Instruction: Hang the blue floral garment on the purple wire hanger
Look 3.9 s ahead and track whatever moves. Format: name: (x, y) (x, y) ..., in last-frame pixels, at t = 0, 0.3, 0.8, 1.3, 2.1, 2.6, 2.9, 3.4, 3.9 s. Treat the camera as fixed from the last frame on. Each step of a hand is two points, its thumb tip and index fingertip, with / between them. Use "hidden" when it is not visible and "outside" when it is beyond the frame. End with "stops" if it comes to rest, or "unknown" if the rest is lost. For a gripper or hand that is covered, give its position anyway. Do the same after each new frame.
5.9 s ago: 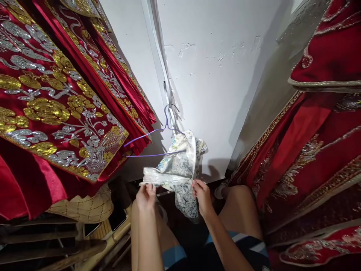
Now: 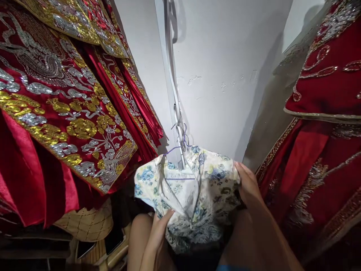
blue floral garment: (192, 197) (177, 196) (175, 194) (181, 184) (183, 185) (189, 186) (187, 179) (193, 195) (203, 221)
left hand: (173, 207)/(168, 198) (180, 211)/(174, 201) (180, 213)/(175, 202) (191, 222)/(184, 215) (190, 218)/(190, 223) (185, 167)/(186, 163) (160, 160)/(161, 161) (161, 194)/(162, 199) (200, 198)/(202, 199)
right hand: (235, 164)/(231, 163) (206, 208)/(206, 214) (188, 221)/(193, 226) (194, 212)/(196, 219) (187, 160)/(189, 167) (190, 162)/(189, 167) (191, 176)/(193, 184) (212, 195)/(212, 203) unknown

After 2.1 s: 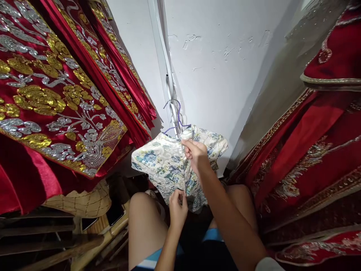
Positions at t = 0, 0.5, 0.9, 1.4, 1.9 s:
blue floral garment: (178, 166) (183, 167) (181, 160) (187, 174) (196, 198)
left hand: (184, 194)/(184, 198) (179, 148)/(180, 144) (151, 141)/(153, 142) (156, 175)/(156, 179) (194, 177)/(197, 178)
right hand: (181, 141)/(184, 148) (184, 143)/(184, 148) (186, 157)/(187, 165) (206, 174)/(206, 181) unknown

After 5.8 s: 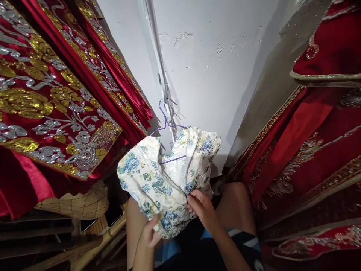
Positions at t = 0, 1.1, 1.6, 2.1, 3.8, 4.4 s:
blue floral garment: (168, 181) (171, 168) (171, 168) (169, 166) (175, 174) (191, 200)
left hand: (165, 205)/(167, 198) (190, 197)/(187, 191) (192, 192)/(193, 194) (184, 196)/(184, 197) (137, 178)/(138, 188) (191, 183)/(194, 185)
right hand: (187, 196)/(188, 203) (190, 194)/(191, 199) (196, 189)/(199, 197) (178, 159)/(184, 169) (187, 180)/(191, 189) (195, 176)/(186, 188)

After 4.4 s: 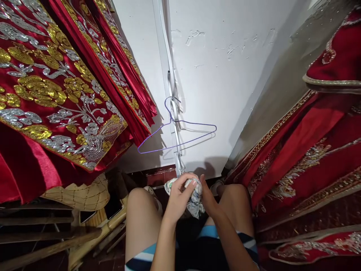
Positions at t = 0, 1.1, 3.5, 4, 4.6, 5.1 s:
blue floral garment: (193, 197) (173, 172) (136, 213) (184, 170) (184, 165) (174, 173)
purple wire hanger: (176, 133) (176, 133) hidden (190, 125) (195, 120) (177, 135)
left hand: (194, 180)/(197, 182) (142, 163)/(141, 166) unknown
right hand: (198, 174)/(188, 185) (199, 153)/(200, 154) (192, 161)/(186, 159) (245, 133)/(237, 135) (250, 132)/(242, 135) (226, 174)/(224, 174)

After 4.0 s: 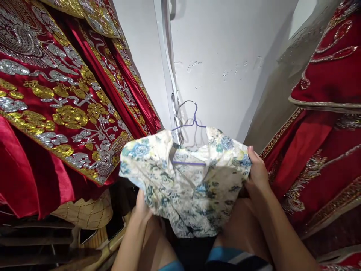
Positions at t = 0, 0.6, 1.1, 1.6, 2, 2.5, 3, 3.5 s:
blue floral garment: (189, 183) (189, 178) (179, 186) (175, 184) (172, 183) (175, 175) (184, 177) (181, 173)
purple wire hanger: (193, 139) (198, 134) (181, 148) stops
right hand: (246, 145)/(239, 148) (250, 144)/(243, 147) (231, 187)/(229, 187) (190, 203)/(192, 209) (195, 200)/(193, 202) (191, 197)/(189, 200) (188, 154)/(187, 159) (191, 147)/(190, 151)

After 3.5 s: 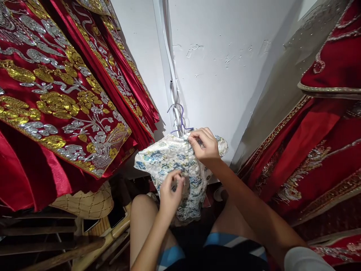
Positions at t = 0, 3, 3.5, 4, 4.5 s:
blue floral garment: (180, 164) (178, 190) (172, 177) (170, 182) (178, 184)
purple wire hanger: (180, 129) (180, 129) (180, 129) (181, 143) (191, 140)
left hand: (183, 178)/(183, 173) (158, 198)/(156, 201) (146, 169)/(149, 169) (141, 167)/(138, 172) (163, 139)/(164, 140)
right hand: (191, 138)/(190, 142) (193, 157)/(185, 149) (195, 155)/(197, 156) (193, 162)/(194, 163) (200, 164)/(193, 150)

